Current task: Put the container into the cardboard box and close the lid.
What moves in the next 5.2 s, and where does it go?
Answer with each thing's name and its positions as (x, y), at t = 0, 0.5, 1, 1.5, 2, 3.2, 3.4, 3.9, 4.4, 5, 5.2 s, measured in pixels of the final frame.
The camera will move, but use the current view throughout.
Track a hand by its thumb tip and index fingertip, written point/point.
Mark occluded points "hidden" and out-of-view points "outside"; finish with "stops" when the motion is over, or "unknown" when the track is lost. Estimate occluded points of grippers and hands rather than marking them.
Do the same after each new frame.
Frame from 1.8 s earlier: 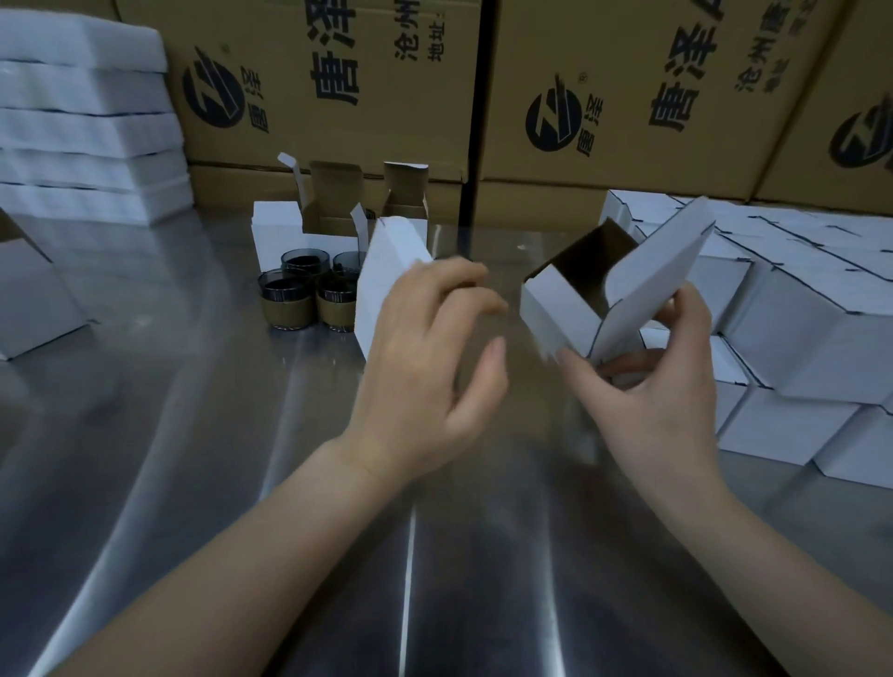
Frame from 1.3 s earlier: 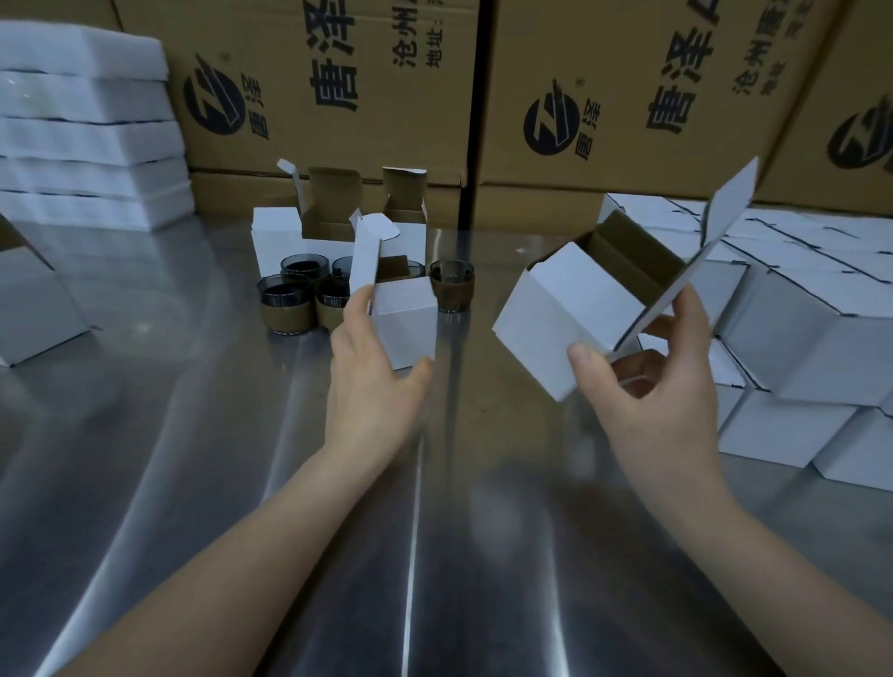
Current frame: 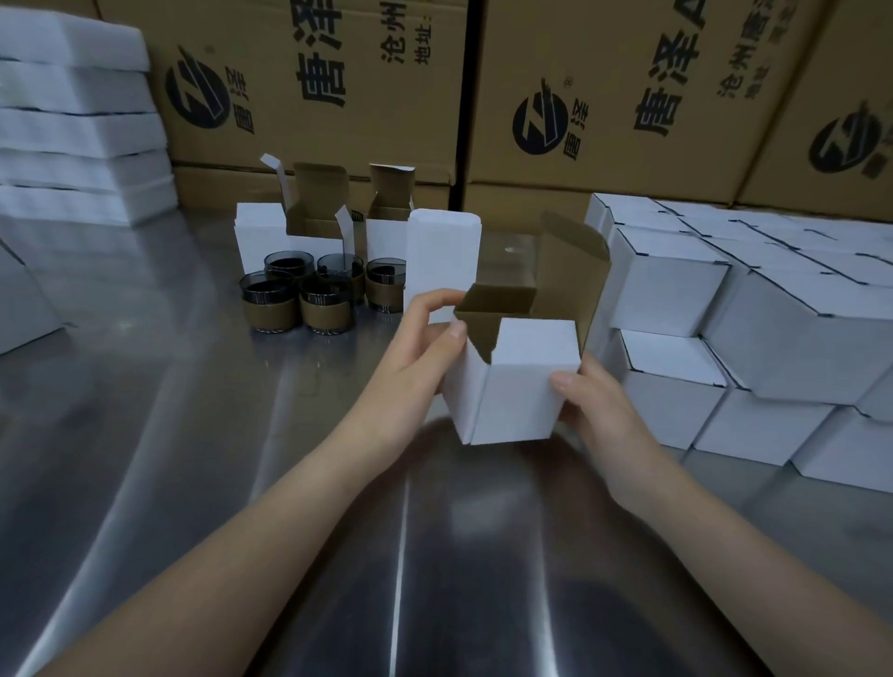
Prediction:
small white cardboard box: (511, 377) (496, 387) (491, 394) (496, 393) (497, 388) (505, 389) (506, 390) (515, 408) (515, 408) (506, 409) (507, 407)
glass cup with brown sleeve: (326, 304) (326, 304) (326, 304) (326, 304) (326, 304) (334, 301) (337, 302) (388, 285) (536, 344) (548, 338) (548, 332)
left hand: (465, 323)/(476, 295) (485, 366)/(498, 296) (499, 365)/(475, 304) (473, 336)/(447, 320) (427, 331)/(443, 331) (349, 309)/(317, 270) (355, 314)/(322, 262) (416, 308)/(371, 217) (545, 376)/(540, 266) (548, 421)/(505, 279) (530, 423)/(497, 303)
right hand: (551, 372)/(531, 335) (552, 362)/(563, 301) (553, 375)/(537, 336) (550, 380)/(563, 358) (501, 418)/(553, 348) (506, 416)/(551, 341) (505, 418)/(547, 326) (549, 362)/(586, 292) (571, 343)/(566, 289) (576, 328)/(577, 275) (575, 330)/(588, 270)

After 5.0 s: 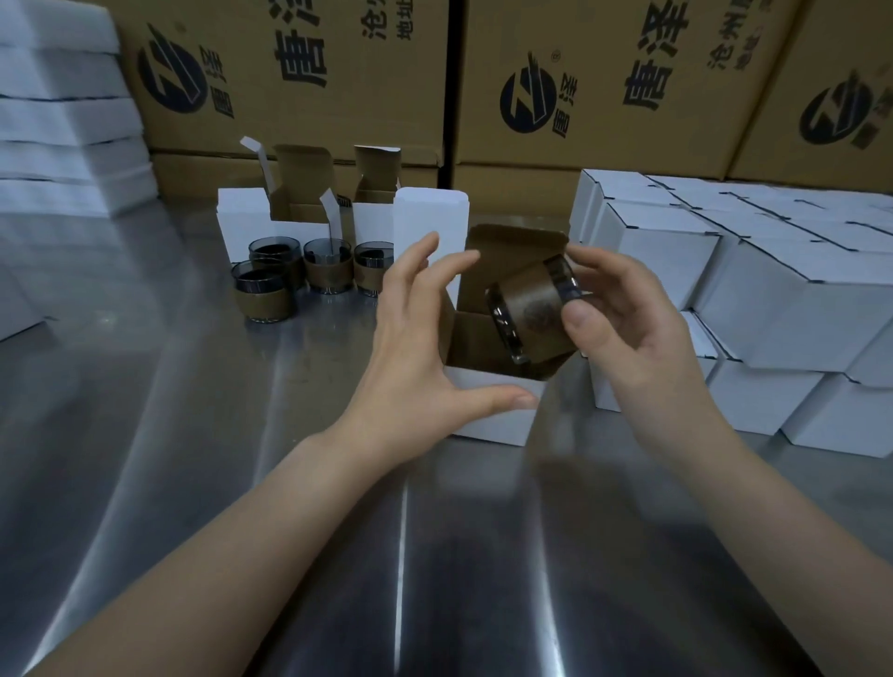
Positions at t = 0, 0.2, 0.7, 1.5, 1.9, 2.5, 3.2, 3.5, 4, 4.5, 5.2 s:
glass cup with brown sleeve: (537, 311) (537, 306) (513, 329) (491, 357) (489, 360) (495, 361) (495, 361) hidden hidden hidden hidden
left hand: (539, 397)/(493, 254) (522, 400)/(486, 280) (520, 401)/(488, 279) (519, 398)/(484, 274) (522, 397)/(483, 272) (445, 293)/(485, 283) (482, 344)/(476, 286) (475, 342)/(482, 329) (470, 324)/(497, 333) (501, 394)/(485, 339) (484, 355)/(484, 336)
right hand: (566, 301)/(565, 248) (565, 304)/(577, 242) (509, 344)/(523, 256) (480, 375)/(492, 315) (473, 378)/(489, 331) (538, 323)/(555, 284) (515, 331)/(522, 285) (533, 335)/(509, 326) (513, 368)/(507, 335) (514, 383)/(507, 330) (516, 367)/(508, 333)

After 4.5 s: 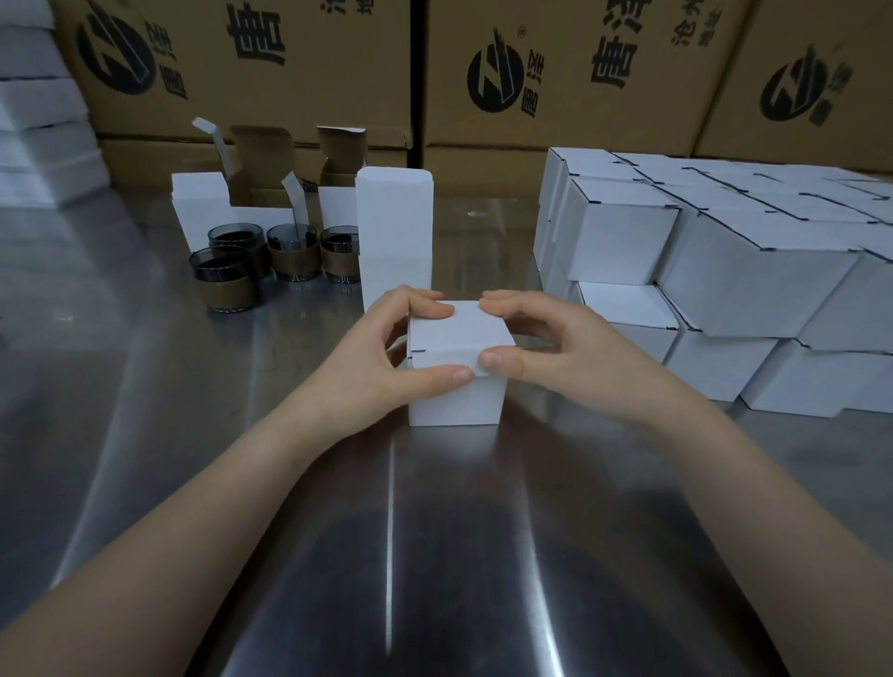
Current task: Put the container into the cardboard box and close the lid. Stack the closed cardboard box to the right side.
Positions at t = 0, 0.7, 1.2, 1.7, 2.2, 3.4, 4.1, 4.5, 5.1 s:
small white cardboard box: (458, 366) (456, 367) (454, 367) (454, 367) (455, 366) (526, 275) (654, 257) stops
left hand: (468, 372)/(451, 319) (449, 335)/(450, 316) (441, 328)/(452, 320) (441, 340)/(459, 311) (445, 347)/(462, 288) (523, 369)/(451, 245) (481, 393)/(490, 394) (477, 391)/(486, 394) (434, 362)/(443, 370)
right hand: (479, 361)/(473, 309) (480, 344)/(474, 311) (487, 325)/(476, 320) (474, 339)/(476, 319) (474, 348)/(475, 311) (514, 282)/(568, 238) (623, 253)/(687, 231) (631, 248)/(694, 234) (455, 366)/(444, 341)

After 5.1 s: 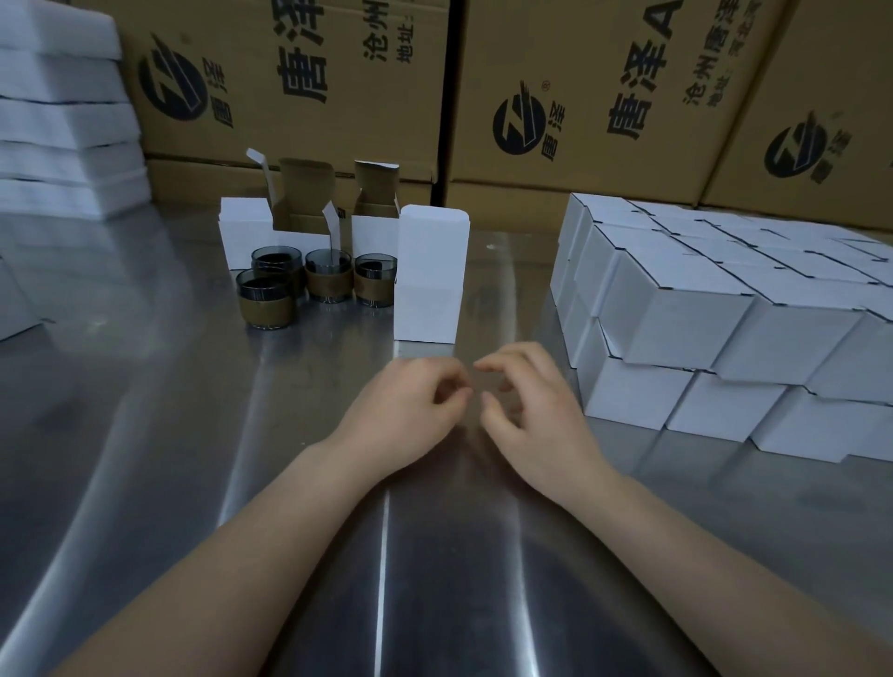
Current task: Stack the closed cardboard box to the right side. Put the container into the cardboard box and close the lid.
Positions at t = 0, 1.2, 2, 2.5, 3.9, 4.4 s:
small white cardboard box: (428, 302) (428, 302) (428, 302) (428, 302) (438, 338) (469, 379)
glass cup with brown sleeve: (266, 299) (273, 298) (495, 345) (510, 366) (548, 334) (553, 321)
left hand: (465, 389)/(473, 396) (305, 315)/(273, 300) (498, 374)/(500, 279) (523, 392)/(521, 307) (420, 299)/(406, 236) (434, 330)/(476, 286)
right hand: (485, 393)/(475, 369) (469, 401)/(461, 360) (500, 379)/(497, 331) (507, 341)/(497, 344) (563, 315)/(545, 312) (559, 311)/(535, 288)

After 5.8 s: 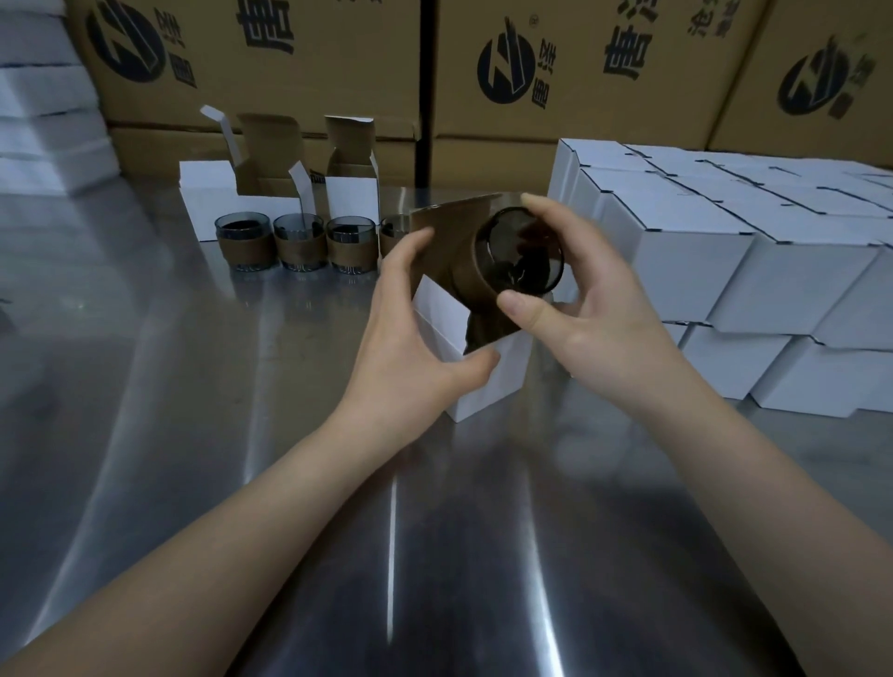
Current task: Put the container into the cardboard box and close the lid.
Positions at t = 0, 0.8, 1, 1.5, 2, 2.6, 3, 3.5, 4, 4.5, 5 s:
small white cardboard box: (477, 346) (504, 339) (517, 332) (519, 331) (486, 345) (459, 349) stops
glass cup with brown sleeve: (508, 261) (511, 311) (529, 314) (531, 310) (495, 326) (463, 320) hidden hidden hidden hidden hidden
left hand: (499, 351)/(436, 232) (519, 362)/(477, 236) (525, 374)/(502, 239) (526, 379)/(509, 248) (501, 352)/(455, 231) (429, 296)/(429, 227) (445, 324)/(419, 254) (446, 324)/(449, 269) (419, 321)/(454, 306) (470, 354)/(455, 306) (461, 319)/(460, 293)
right hand: (502, 293)/(517, 197) (503, 343)/(488, 260) (514, 356)/(493, 282) (512, 359)/(512, 319) (542, 284)/(524, 243) (522, 290)/(511, 261) (494, 305)/(508, 244) (496, 311)/(496, 265) (526, 307)/(491, 295) (484, 336)/(493, 301) (488, 310)/(491, 293)

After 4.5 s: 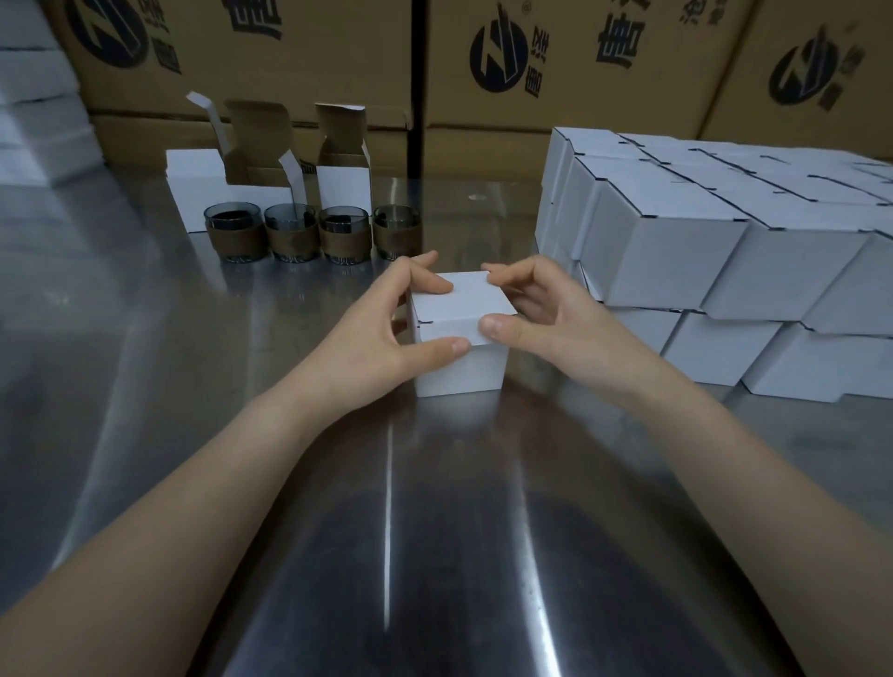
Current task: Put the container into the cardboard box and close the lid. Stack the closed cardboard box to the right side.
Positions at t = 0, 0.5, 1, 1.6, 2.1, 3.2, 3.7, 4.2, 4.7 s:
small white cardboard box: (460, 336) (460, 338) (461, 338) (460, 337) (458, 334) (461, 253) (500, 217) (508, 212) (503, 210)
left hand: (466, 343)/(451, 295) (457, 308)/(456, 282) (447, 282)/(460, 285) (447, 313)/(467, 289) (451, 315)/(467, 267) (440, 324)/(455, 325) (460, 335)/(470, 331) (463, 339)/(475, 331) (441, 335)/(451, 333)
right hand: (480, 325)/(489, 290) (483, 299)/(487, 282) (482, 302)/(480, 289) (482, 306)/(478, 290) (480, 305)/(470, 280) (468, 295)/(467, 245) (483, 248)/(498, 207) (480, 246)/(504, 187) (471, 292)/(444, 278)

